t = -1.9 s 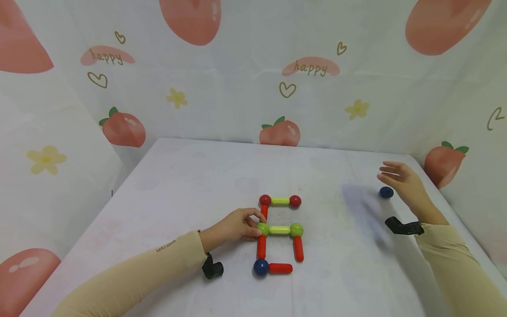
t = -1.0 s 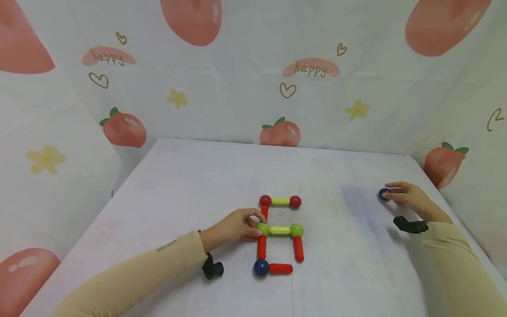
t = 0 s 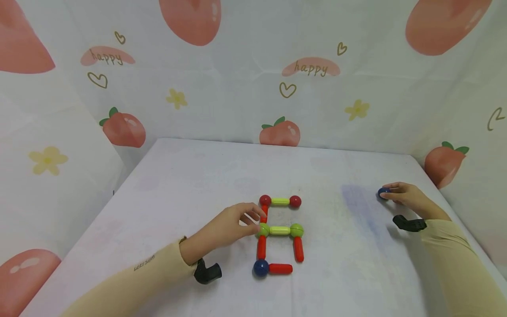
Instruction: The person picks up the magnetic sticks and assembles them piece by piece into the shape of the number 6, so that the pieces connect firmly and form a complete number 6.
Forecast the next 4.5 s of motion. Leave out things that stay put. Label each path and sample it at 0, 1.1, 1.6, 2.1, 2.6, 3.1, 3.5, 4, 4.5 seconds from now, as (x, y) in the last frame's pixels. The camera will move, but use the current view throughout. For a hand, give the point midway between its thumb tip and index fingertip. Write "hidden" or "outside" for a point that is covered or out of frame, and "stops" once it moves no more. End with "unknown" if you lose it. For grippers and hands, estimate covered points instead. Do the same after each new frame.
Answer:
dark blue magnetic ball: (383, 194) (380, 193) (346, 194) (319, 235) (308, 269) (305, 272) stops
left hand: (261, 228) (269, 276) stops
right hand: (382, 192) (377, 192) (344, 193) (317, 238) (306, 273) (303, 276) stops

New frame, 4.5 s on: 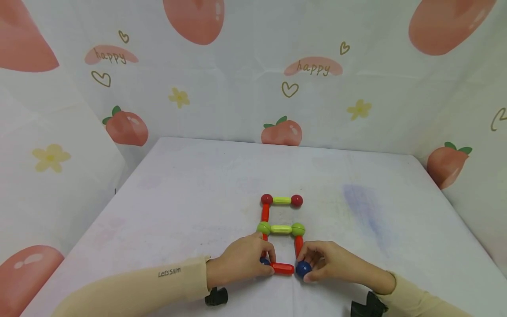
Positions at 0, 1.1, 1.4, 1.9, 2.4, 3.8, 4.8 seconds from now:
right hand: (301, 273) (302, 263) (305, 250) (300, 247) stops

